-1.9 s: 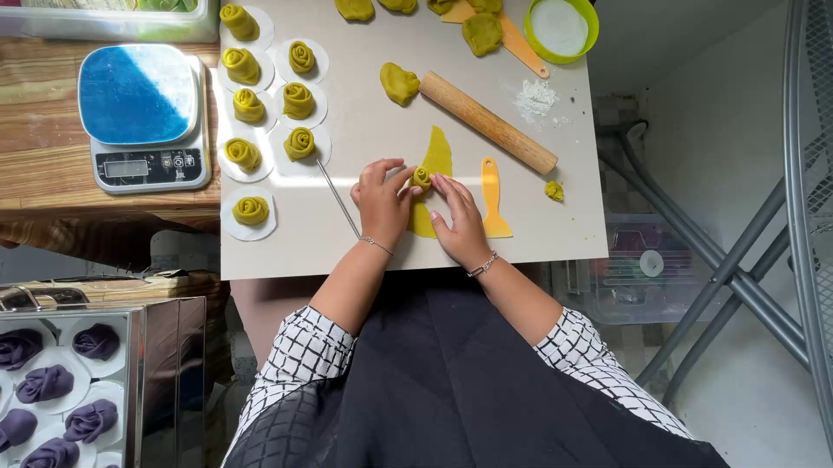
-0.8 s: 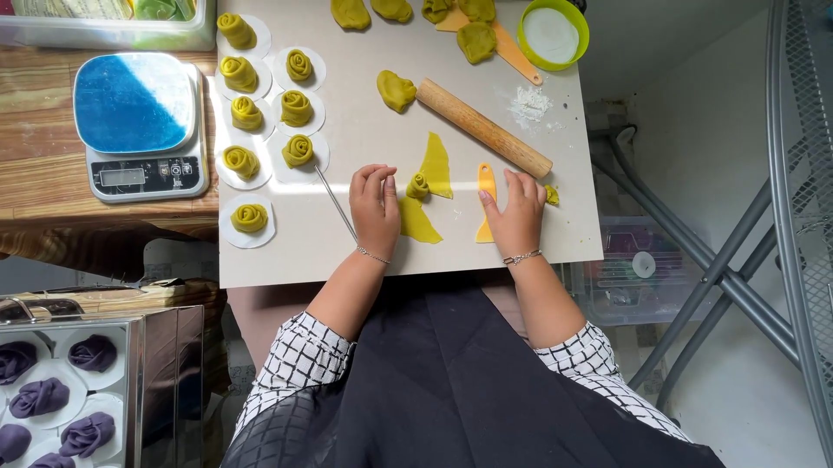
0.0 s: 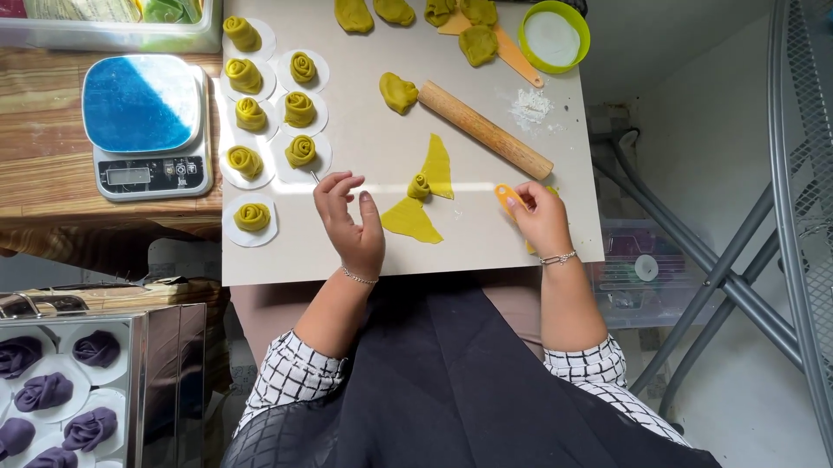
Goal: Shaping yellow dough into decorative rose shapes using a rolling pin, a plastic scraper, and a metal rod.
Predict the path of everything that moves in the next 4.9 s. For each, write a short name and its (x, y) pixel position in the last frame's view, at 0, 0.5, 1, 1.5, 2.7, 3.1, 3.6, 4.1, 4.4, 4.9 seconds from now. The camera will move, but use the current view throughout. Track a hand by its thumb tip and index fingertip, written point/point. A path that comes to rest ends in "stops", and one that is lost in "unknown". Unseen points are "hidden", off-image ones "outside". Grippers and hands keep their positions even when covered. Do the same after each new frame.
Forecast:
orange plastic scraper: (510, 202) (515, 214) (495, 247) (504, 225) (481, 193) (475, 171) (465, 152) (468, 149) (457, 149) (515, 170)
left hand: (360, 193)/(361, 181) (437, 269)/(413, 231) (428, 255)/(392, 220) (426, 254)/(385, 219) (412, 149)/(419, 144) (421, 151)/(423, 142) (419, 149)/(423, 139) (443, 154)/(434, 113) (440, 160)/(442, 109) (440, 158)/(444, 145)
right hand: (507, 200)/(510, 196) (534, 197)/(549, 178) (511, 253)/(518, 238) (519, 244)/(525, 222) (490, 210)/(496, 192) (485, 187)/(491, 170) (476, 168)/(481, 149) (486, 164)/(490, 148) (484, 163)/(478, 160) (553, 167)/(541, 158)

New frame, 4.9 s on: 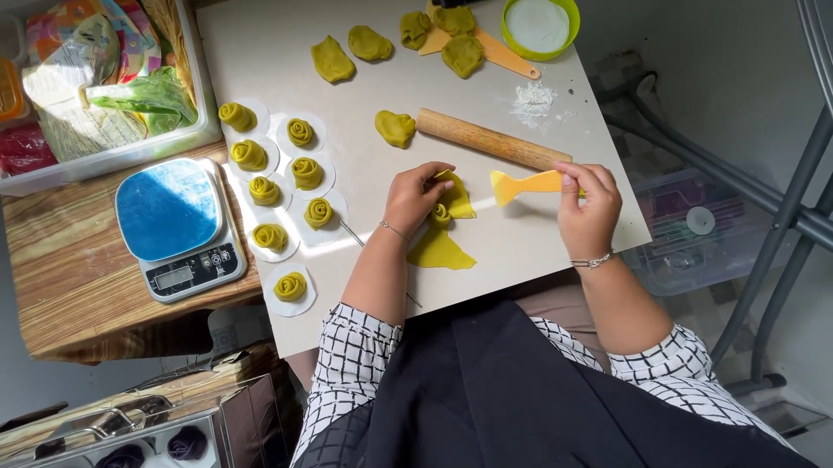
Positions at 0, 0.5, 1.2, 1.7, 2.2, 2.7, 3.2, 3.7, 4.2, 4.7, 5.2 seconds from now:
orange plastic scraper: (531, 183) (524, 220) (541, 214) stops
narrow flat yellow dough petal: (456, 196) (456, 198) (436, 188) (437, 192) (443, 195) (440, 198) (435, 197) (435, 201) (436, 203) (436, 203) hidden
left hand: (452, 185)/(452, 170) (445, 185)/(444, 182) (444, 195)/(442, 172) (443, 191)/(440, 182) (444, 182)/(441, 183) (437, 185)/(435, 184) (430, 186)/(435, 182) (423, 206)/(425, 204) (418, 213)/(416, 215) (422, 225)/(416, 228) (423, 228)/(422, 227)
right hand: (571, 172)/(556, 165) (509, 202)/(509, 188) (458, 205)/(456, 203) (456, 204)/(453, 201) (460, 199)/(456, 198) (454, 209)/(450, 198) (450, 221)/(454, 209) (445, 226)/(454, 221) (443, 229)/(453, 237) (438, 226)/(448, 236) (448, 227)/(455, 238)

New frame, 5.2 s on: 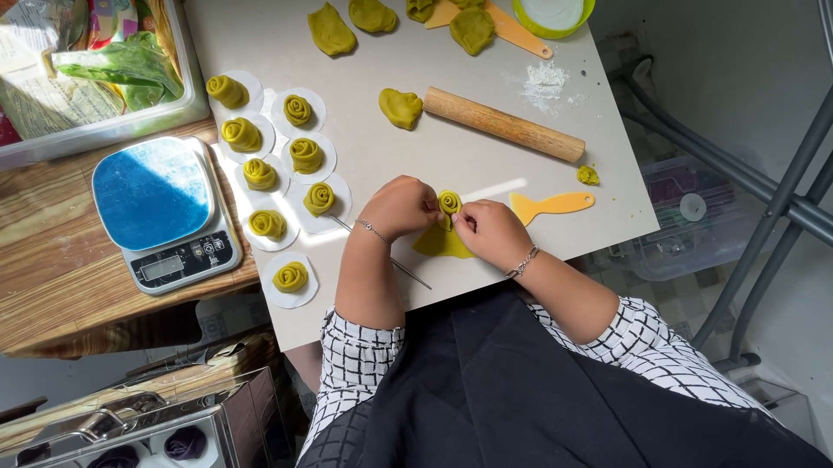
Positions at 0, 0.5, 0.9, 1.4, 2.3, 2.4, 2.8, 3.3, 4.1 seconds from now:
left hand: (434, 219)/(432, 218) (438, 219)/(431, 212) (448, 224)/(433, 214) (453, 217)/(433, 208) (442, 218)/(431, 220) (441, 218)/(430, 220) (451, 224)/(431, 217) (443, 220)/(429, 211) (441, 222)/(436, 196)
right hand: (460, 218)/(467, 229) (465, 214)/(470, 226) (466, 212)/(471, 225) (472, 212)/(474, 223) (456, 231)/(466, 234) (457, 233)/(461, 233) (466, 226)/(457, 230) (455, 214)/(455, 189) (460, 204)/(457, 189)

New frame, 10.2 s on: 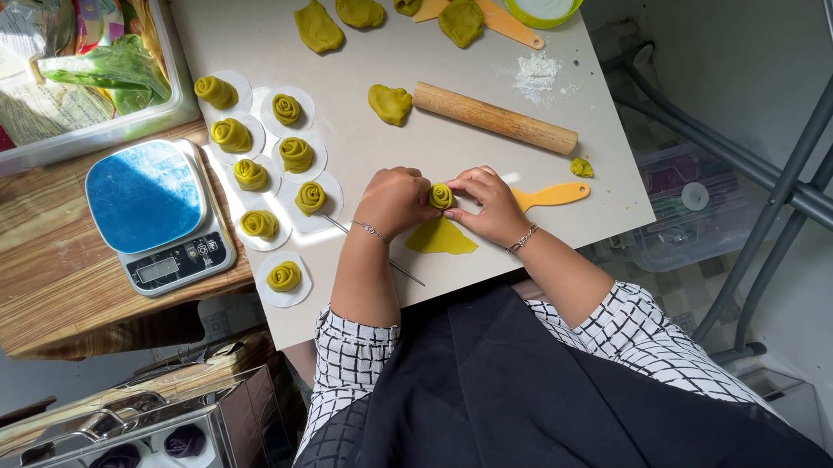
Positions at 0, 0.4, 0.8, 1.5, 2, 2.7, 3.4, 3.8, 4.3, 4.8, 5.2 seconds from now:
orange plastic scraper: (549, 196) (549, 196) (549, 196) (549, 196) (526, 204) (524, 221) (502, 258) (475, 257) (472, 258) (456, 260) (461, 257)
left hand: (435, 215)/(422, 209) (433, 214)/(422, 208) (433, 213)/(422, 209) (415, 197)/(409, 198) (379, 150)/(377, 143) (456, 247)/(424, 221) (394, 258)/(383, 228) (397, 262)/(395, 237) (394, 263)/(397, 239) (395, 265)/(398, 239) (420, 258)/(408, 223)
right hand: (444, 212)/(446, 187) (444, 212)/(447, 187) (444, 212)/(447, 188) (469, 201)/(458, 179) (522, 196)/(517, 186) (548, 211)/(543, 213) (523, 266)/(518, 255) (492, 264)/(488, 253) (492, 278)/(491, 259) (463, 275)/(466, 254) (477, 267)/(484, 245)

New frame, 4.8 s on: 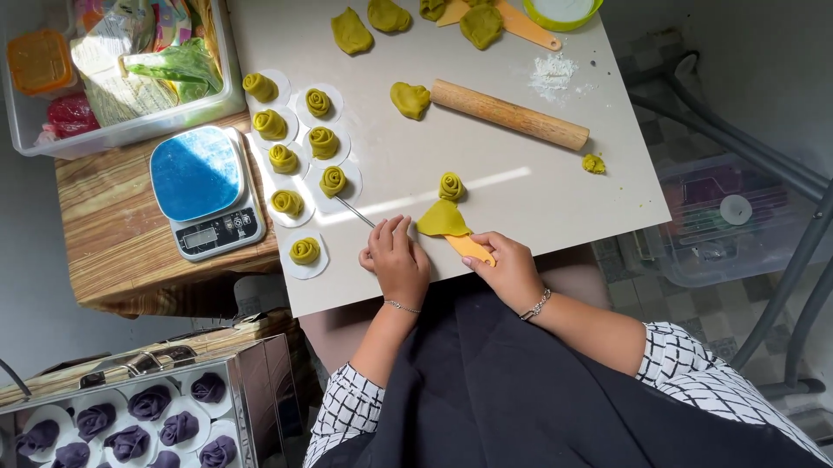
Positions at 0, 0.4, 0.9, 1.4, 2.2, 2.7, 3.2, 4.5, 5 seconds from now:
orange plastic scraper: (463, 244) (467, 241) (467, 251) (534, 220) (570, 194) (570, 194) (570, 194) (562, 191) (490, 208)
triangular flat yellow dough petal: (442, 220) (444, 218) (461, 225) (464, 225) (458, 220) (464, 205) (463, 200) (464, 232) (464, 232)
left hand: (406, 245)/(409, 221) (429, 240)/(420, 206) (443, 227)/(453, 219) (441, 226)/(451, 218) (440, 224)/(452, 213) (454, 212)/(450, 204) (446, 200)/(445, 195) (455, 218)/(435, 186) (441, 202)/(442, 187)
right hand: (468, 258)/(472, 239) (481, 249)/(490, 231) (484, 272)/(488, 244) (548, 246)/(553, 213) (479, 234)/(471, 218) (488, 194)/(481, 191) (489, 193)/(483, 185) (564, 209)/(574, 193) (504, 202)/(499, 204)

